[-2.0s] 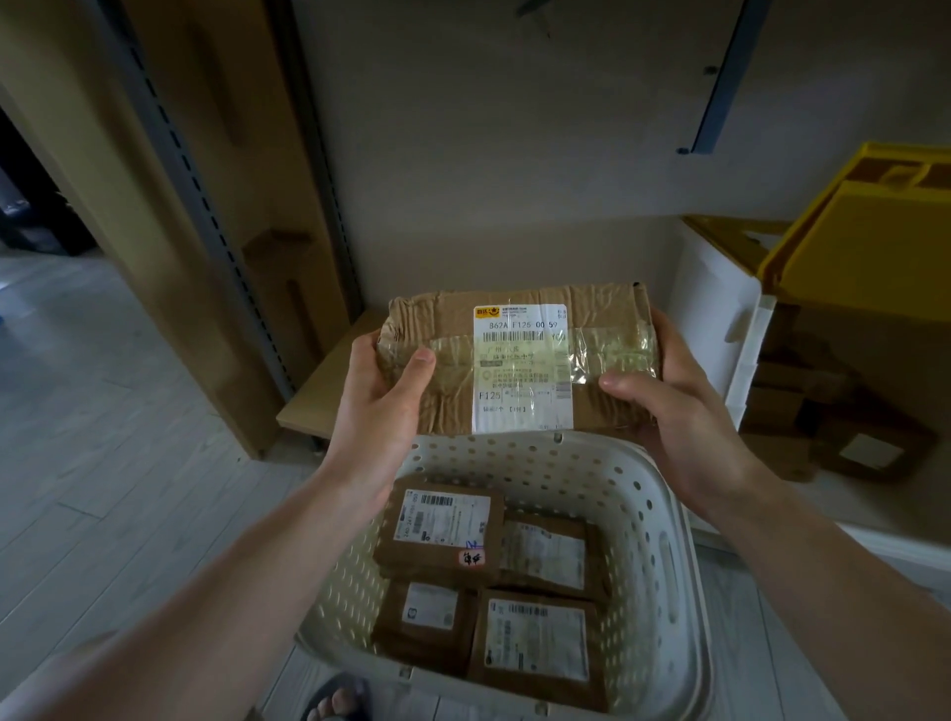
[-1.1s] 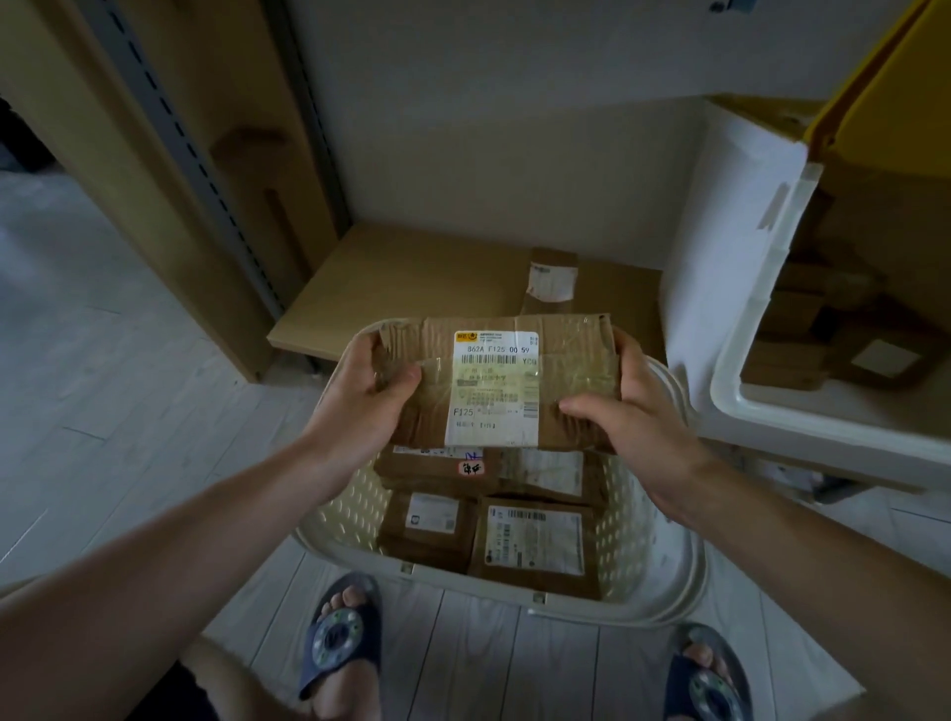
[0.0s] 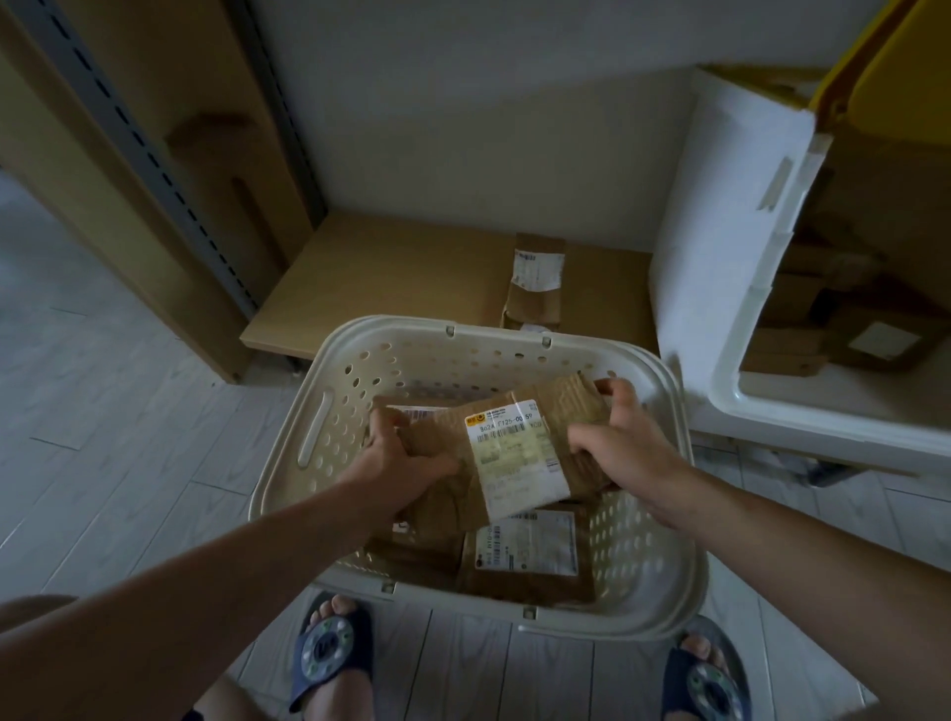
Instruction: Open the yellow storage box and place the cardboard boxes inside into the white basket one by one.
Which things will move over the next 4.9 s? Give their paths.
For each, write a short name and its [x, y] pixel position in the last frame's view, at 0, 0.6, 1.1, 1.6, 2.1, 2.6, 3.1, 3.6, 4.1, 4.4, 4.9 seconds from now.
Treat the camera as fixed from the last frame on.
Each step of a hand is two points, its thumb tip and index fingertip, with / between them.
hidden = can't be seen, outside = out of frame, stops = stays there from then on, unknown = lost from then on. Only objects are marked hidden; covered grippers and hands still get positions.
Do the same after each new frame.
long taped cardboard box with yellow-logo label: [508, 458] [589, 469] [575, 480] [577, 483] [582, 492] stops
small box wrapped in yellowish tape: [847, 256] [847, 256] [847, 256] [847, 256] [847, 256] [847, 256] [847, 256] [847, 256] [847, 256] [847, 256] [862, 241]
left hand: [462, 463]/[420, 421] [587, 544]/[577, 530] [557, 550]/[562, 537] [553, 544]/[553, 538] [549, 434]/[550, 403] [600, 358]/[611, 311] [876, 363]/[925, 301] [906, 316]/[942, 261] [935, 353]/outside [917, 312]/[909, 280] [900, 238]/[826, 232]
right hand: [560, 436]/[579, 396] [592, 409]/[581, 371] [573, 440]/[564, 394] [594, 435]/[596, 413] [578, 461]/[568, 391] [647, 408]/[664, 334] [897, 352]/[925, 282] outside outside outside [869, 260]/[872, 266]

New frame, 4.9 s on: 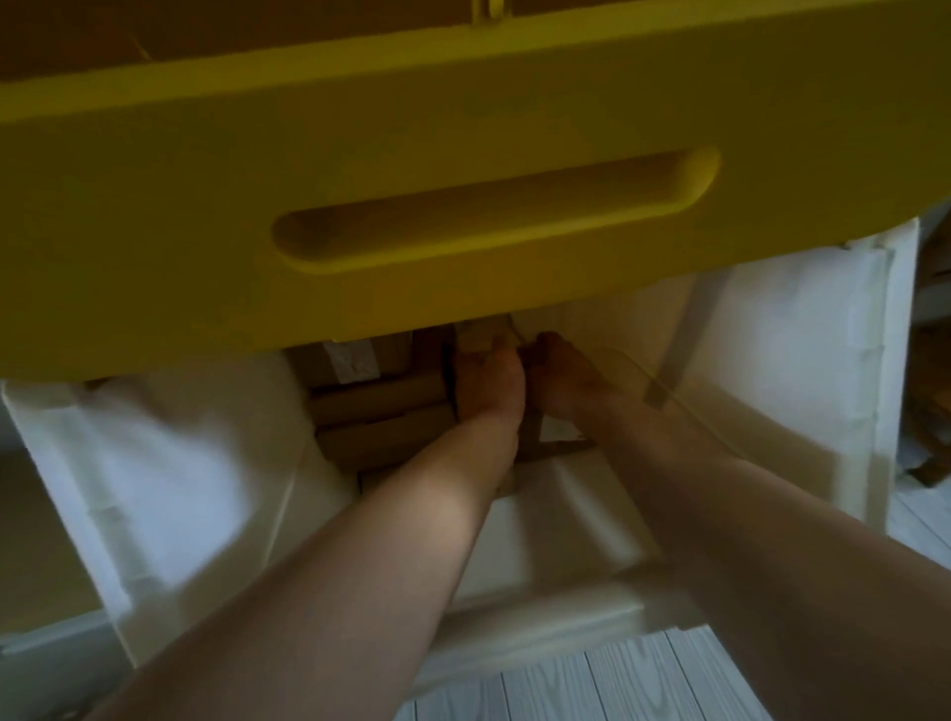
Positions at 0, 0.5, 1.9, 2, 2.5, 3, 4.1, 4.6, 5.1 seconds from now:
small box wrapped in yellowish tape: [490, 340] [519, 364] outside outside outside outside outside outside outside
left hand: [502, 336]/[459, 341] [499, 330]/[463, 344] outside outside outside outside unknown
right hand: [499, 359]/[523, 354] [546, 333]/[563, 362] outside outside outside outside outside unknown

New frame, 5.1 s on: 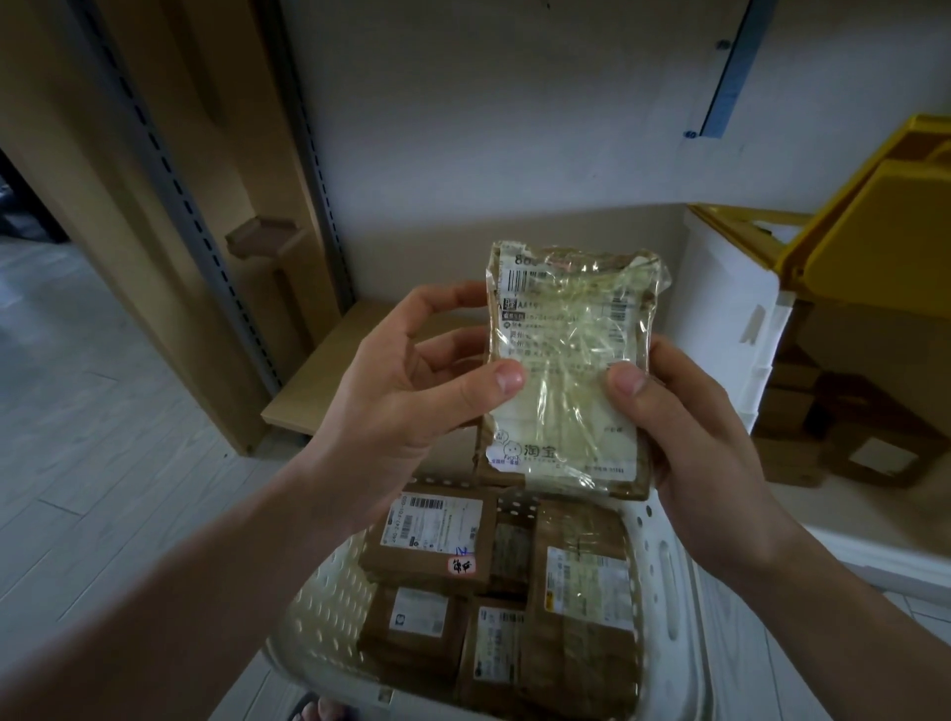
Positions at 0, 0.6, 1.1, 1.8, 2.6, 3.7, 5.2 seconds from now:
small box wrapped in yellowish tape: [569, 367] [553, 366] [533, 387] [525, 479] [444, 589] [399, 637] [406, 642]
left hand: [509, 379]/[494, 305] [497, 380]/[459, 280] [493, 393]/[475, 330] [502, 476]/[487, 430] [449, 520]/[457, 493] [379, 612]/[381, 608] [469, 431]/[480, 376]
right hand: [616, 375]/[578, 352] [589, 411]/[577, 340] [586, 417]/[568, 360] [541, 479]/[572, 441] [456, 547]/[456, 503] [435, 631]/[434, 624] [544, 509]/[553, 398]

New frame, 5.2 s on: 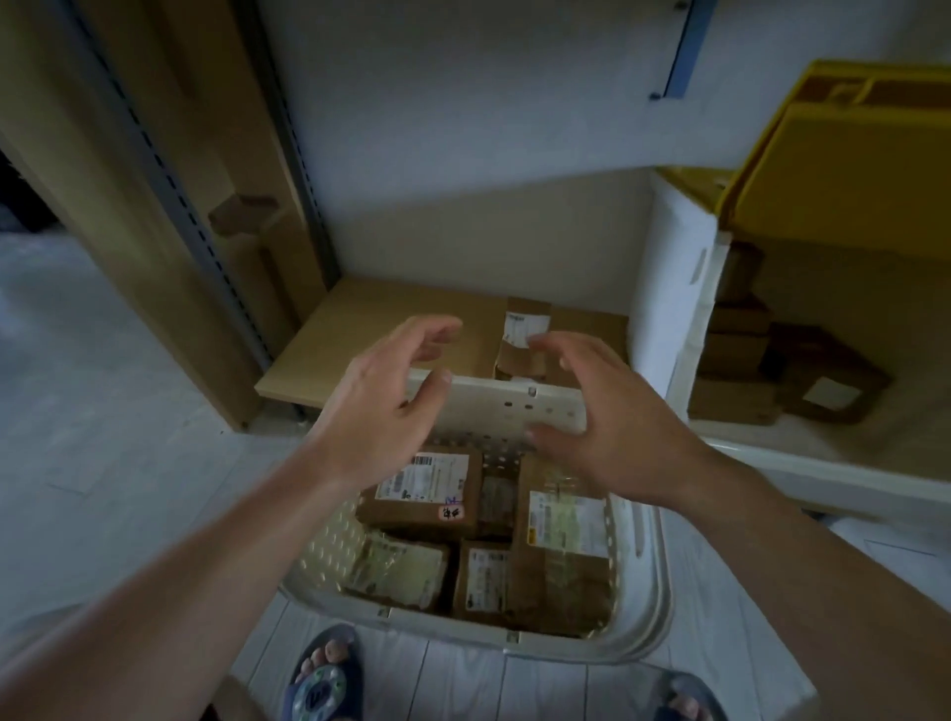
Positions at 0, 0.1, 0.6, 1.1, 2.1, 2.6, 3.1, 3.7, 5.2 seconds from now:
cardboard box with cartoon print and blue-marked label: [826, 376] [826, 376] [826, 376] [826, 376] [831, 348] [936, 350] outside [653, 338] [511, 206]
left hand: [450, 363]/[458, 316] [463, 355]/[467, 295] [603, 367]/[640, 321] [835, 358]/[884, 316] [858, 328]/[816, 345] [915, 311]/[843, 317] outside/[893, 391] [564, 232]/[538, 234] [414, 206]/[414, 157]
right hand: [518, 429]/[525, 334] [531, 404]/[551, 298] [681, 374]/[703, 294] outside [842, 337]/[871, 341] outside outside [792, 344]/[750, 351] [624, 218]/[595, 240]

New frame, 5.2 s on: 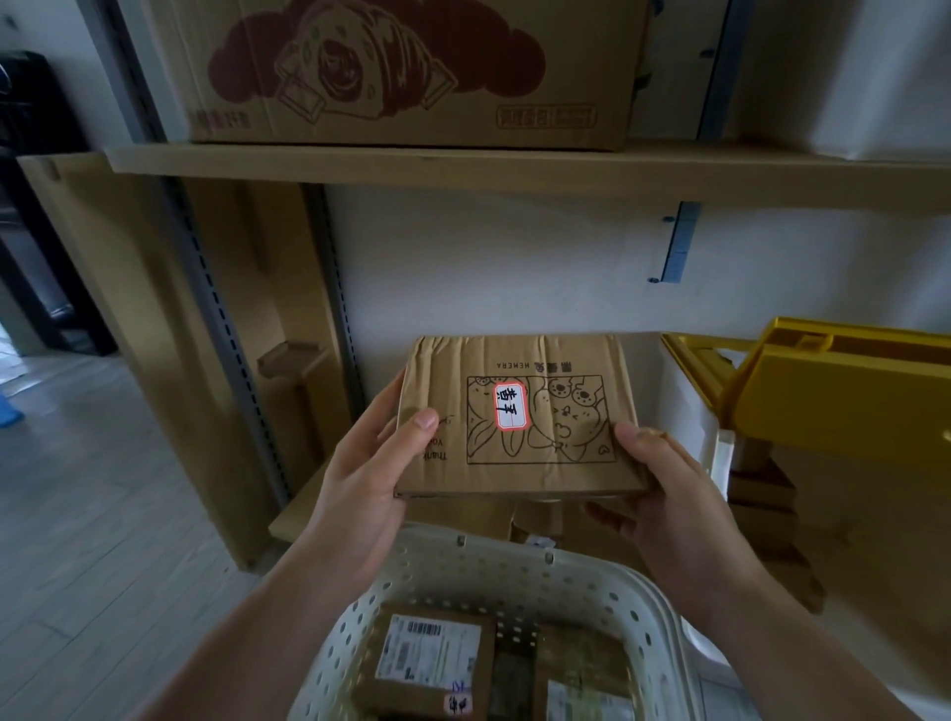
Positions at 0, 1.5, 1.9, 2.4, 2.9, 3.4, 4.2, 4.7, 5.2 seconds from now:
cardboard box with cartoon print and blue-marked label: [520, 416] [494, 430] [512, 421] [525, 425] [492, 455] [513, 456] [517, 450] [523, 422] [512, 423]
left hand: [435, 423]/[438, 370] [416, 429]/[408, 386] [472, 453]/[463, 408] [480, 457]/[473, 403] [484, 472]/[489, 410] [463, 463]/[443, 390] [433, 436]/[447, 399] [480, 464]/[451, 406] [466, 460]/[451, 422]
right hand: [622, 433]/[599, 437] [577, 417]/[562, 418] [580, 433]/[553, 440] [576, 438]/[542, 424] [523, 466]/[543, 425] [557, 463]/[596, 407] [578, 450]/[607, 391] [577, 441]/[604, 401] [562, 449]/[572, 480]

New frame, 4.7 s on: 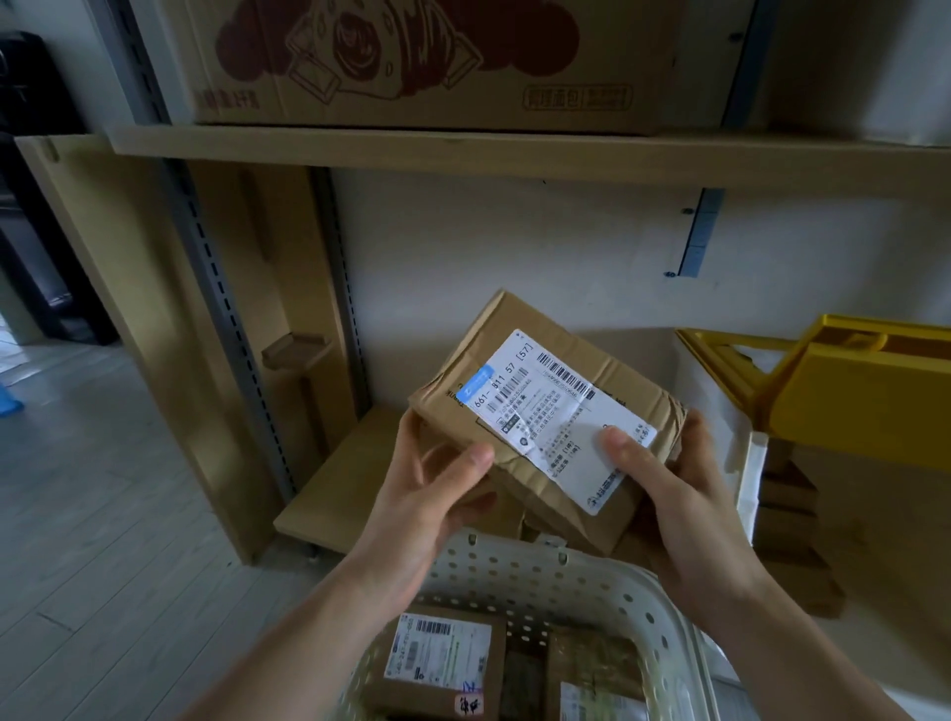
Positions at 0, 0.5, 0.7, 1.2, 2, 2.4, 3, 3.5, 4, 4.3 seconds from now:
cardboard box with cartoon print and blue-marked label: [548, 421] [536, 421] [537, 422] [535, 429] [532, 432] [530, 433] [535, 437] [526, 476] [509, 609] [478, 661]
left hand: [506, 465]/[470, 402] [488, 459]/[470, 419] [491, 463]/[470, 415] [485, 469]/[470, 418] [481, 466]/[466, 421] [475, 468]/[465, 423] [479, 470]/[465, 427] [478, 487]/[465, 465] [465, 563]/[462, 540] [442, 593]/[431, 625]
right hand: [607, 442]/[632, 399] [592, 450]/[597, 481] [596, 454]/[600, 449] [594, 463]/[599, 438] [586, 469]/[596, 430] [583, 473]/[594, 430] [589, 475]/[598, 434] [570, 501]/[591, 466] [548, 602]/[550, 571] [530, 642]/[535, 647]

